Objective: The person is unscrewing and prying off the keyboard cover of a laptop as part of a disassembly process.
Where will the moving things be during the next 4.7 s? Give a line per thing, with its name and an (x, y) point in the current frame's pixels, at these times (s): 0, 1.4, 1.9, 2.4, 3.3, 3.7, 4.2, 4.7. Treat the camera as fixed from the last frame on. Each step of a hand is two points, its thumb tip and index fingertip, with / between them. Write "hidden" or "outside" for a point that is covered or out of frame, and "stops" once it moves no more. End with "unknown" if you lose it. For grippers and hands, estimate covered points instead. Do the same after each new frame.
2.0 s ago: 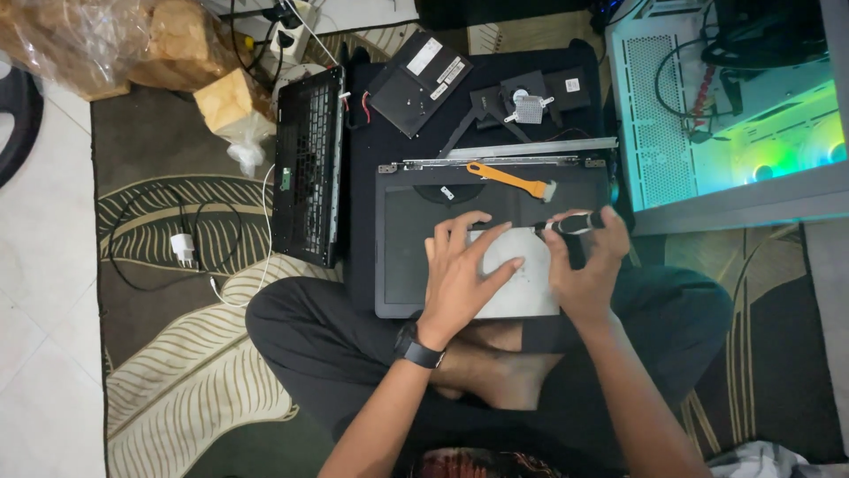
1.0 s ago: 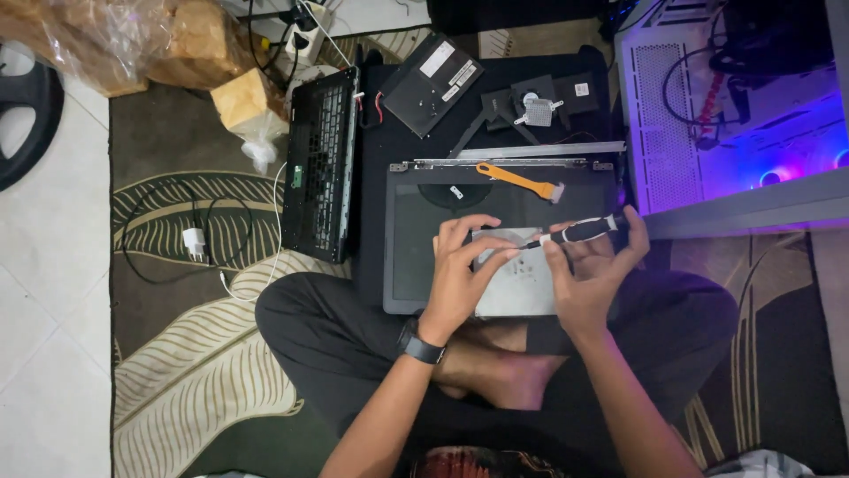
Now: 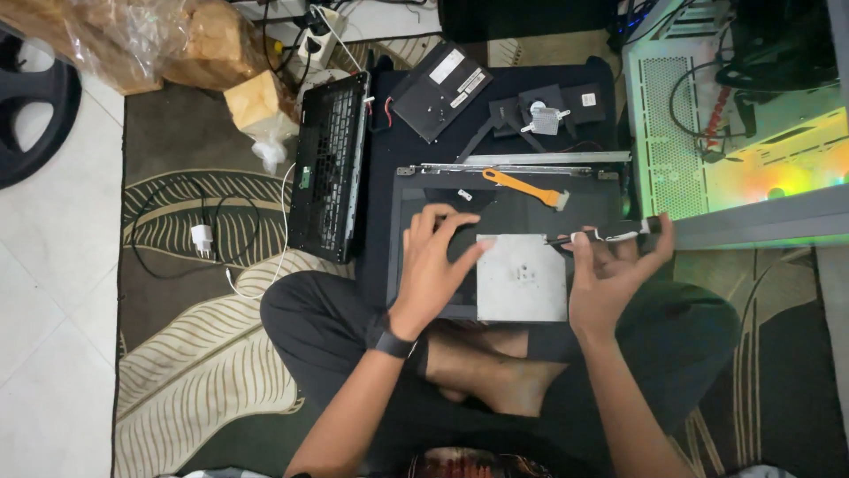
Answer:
black and silver screwdriver: (610, 234) (488, 228) (487, 228) (496, 225) (500, 219) (498, 223) (509, 217) (518, 221)
left hand: (486, 244)/(477, 224) (483, 263)/(473, 235) (481, 264)/(473, 236) (484, 263)/(472, 235) (483, 262)/(473, 235) (483, 263)/(473, 235) (484, 263)/(472, 235) (478, 259)/(472, 243)
right hand: (584, 237)/(669, 215) (484, 237)/(495, 210) (476, 239)/(502, 207) (484, 235)/(511, 205) (487, 232)/(520, 197) (485, 235)/(519, 202) (495, 228)/(540, 192) (490, 231)/(553, 184)

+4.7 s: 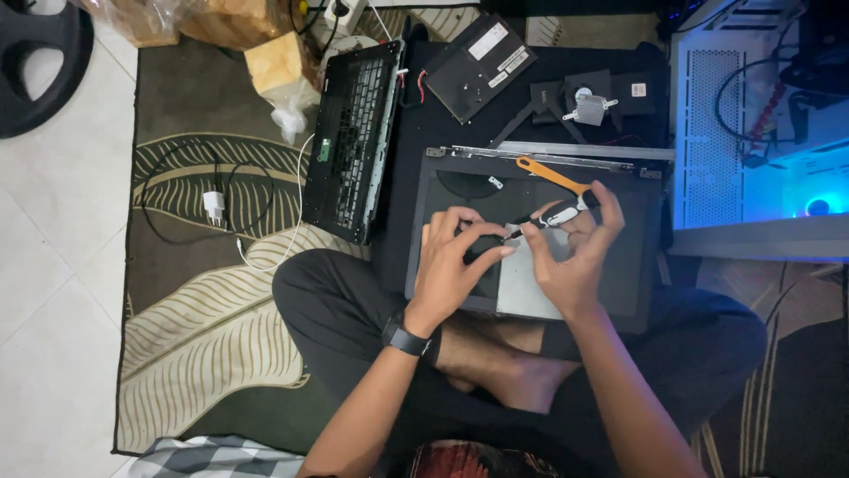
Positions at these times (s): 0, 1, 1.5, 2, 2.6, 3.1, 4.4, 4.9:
black and silver screwdriver: (560, 215) (743, 256) (724, 262) stops
silver metal drive cover: (544, 272) (544, 272) (548, 276) (533, 288) (496, 356) (510, 376) (545, 264) (557, 265)
laptop optical drive: (544, 272) (544, 272) (546, 275) (529, 286) (491, 353) (498, 370) (456, 343) (454, 343)
left hand: (510, 251)/(505, 234) (525, 197)/(534, 193) (542, 281)/(514, 217) (523, 289)/(507, 249) (439, 322)/(507, 329) (458, 329)/(498, 324) (455, 354)/(438, 313) (453, 353)/(438, 314)
right hand: (527, 223)/(604, 179) (612, 239)/(658, 197) (600, 243)/(632, 208) (573, 300)/(592, 288) (540, 344)/(544, 360) (495, 388)/(527, 325) (544, 236)/(550, 216) (567, 211)/(585, 175)

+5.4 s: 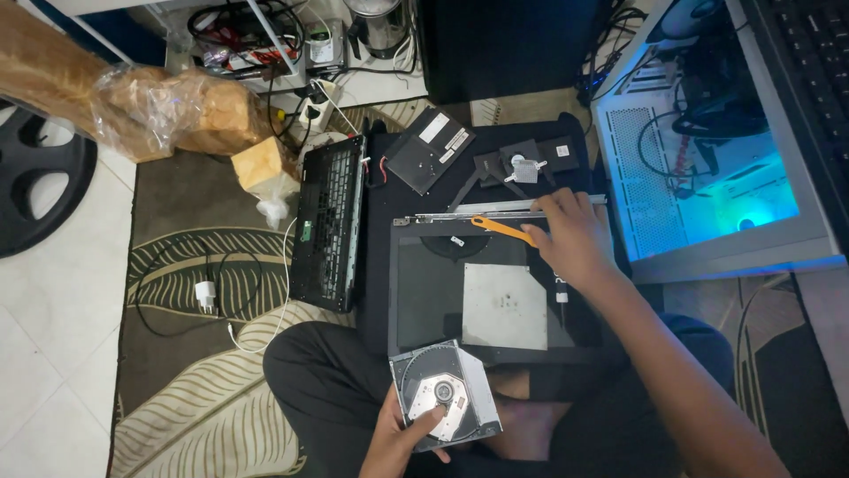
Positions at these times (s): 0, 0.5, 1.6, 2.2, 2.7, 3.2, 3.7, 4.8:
small orange brush: (513, 232) (515, 230) (546, 370) (534, 401) (549, 356) (531, 362) (572, 383) (530, 388)
laptop optical drive: (444, 397) (445, 397) (519, 336) (528, 367) (520, 371) (508, 376) (489, 357) (531, 373)
left hand: (442, 406)/(423, 368) (442, 406)/(423, 369) (475, 334)/(471, 316) (481, 354)/(481, 350) (486, 361)/(487, 355) (481, 360)/(478, 353) (435, 346)/(457, 330) (488, 363)/(533, 360)
right hand: (527, 228)/(536, 208) (524, 238)/(533, 232) (552, 372)/(542, 375) (527, 401)/(512, 395) (537, 367)/(516, 346) (516, 359)/(506, 355) (559, 373)/(552, 372) (523, 392)/(502, 379)

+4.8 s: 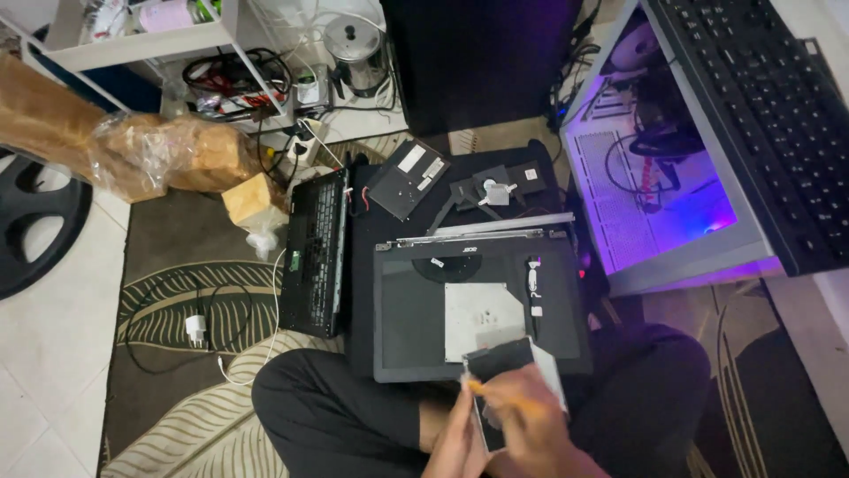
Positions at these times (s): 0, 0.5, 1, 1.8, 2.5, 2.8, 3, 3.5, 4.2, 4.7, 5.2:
small orange brush: (509, 398) (542, 336) (555, 376) (605, 348) (587, 374) (544, 431) (575, 415) (510, 437) (497, 414) (551, 359) (522, 392)
laptop optical drive: (512, 385) (503, 398) (507, 396) (500, 384) (469, 369) (479, 374) (458, 361) (493, 383) (496, 393) (495, 400) (486, 392)
left hand: (469, 378)/(514, 372) (473, 393)/(486, 375) (494, 401)/(496, 379) (475, 401)/(473, 377) (437, 369)/(426, 342) (455, 374)/(442, 348) (435, 365)/(423, 338) (428, 388)/(468, 354) (454, 392)/(470, 401) (443, 389)/(453, 396) (440, 388)/(469, 369)
right hand: (502, 402)/(483, 392) (535, 331)/(523, 341) (545, 370)/(528, 368) (602, 337)/(586, 342) (576, 366)/(565, 361) (516, 413)/(513, 419) (561, 407)/(555, 401) (494, 429)/(491, 429) (482, 407)/(475, 412) (539, 358)/(528, 353) (516, 392)/(491, 379)

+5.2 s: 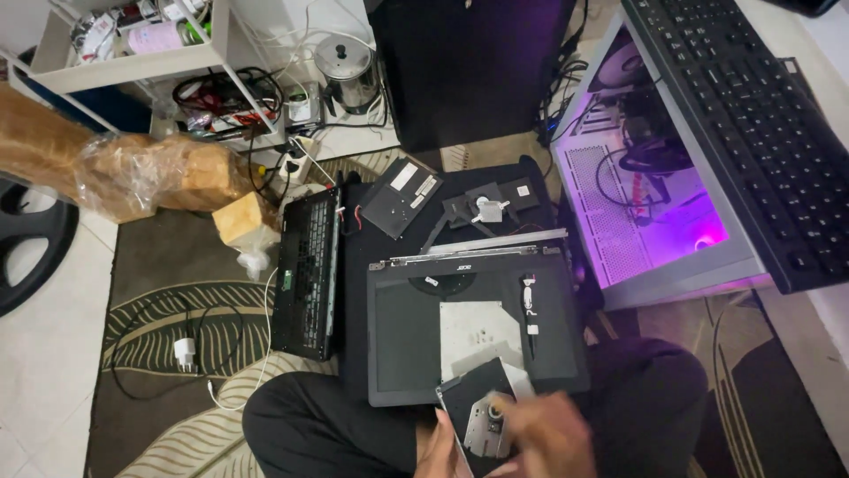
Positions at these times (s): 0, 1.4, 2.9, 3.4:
small orange brush: (524, 418) (558, 385) (552, 269) (545, 273)
laptop optical drive: (487, 416) (498, 429) (434, 320) (438, 322)
left hand: (440, 413)/(468, 391) (490, 431)/(447, 419) (434, 326)/(400, 298) (436, 324)/(417, 298)
right hand: (518, 418)/(492, 405) (547, 382)/(539, 378) (547, 272)/(554, 252) (541, 279)/(545, 261)

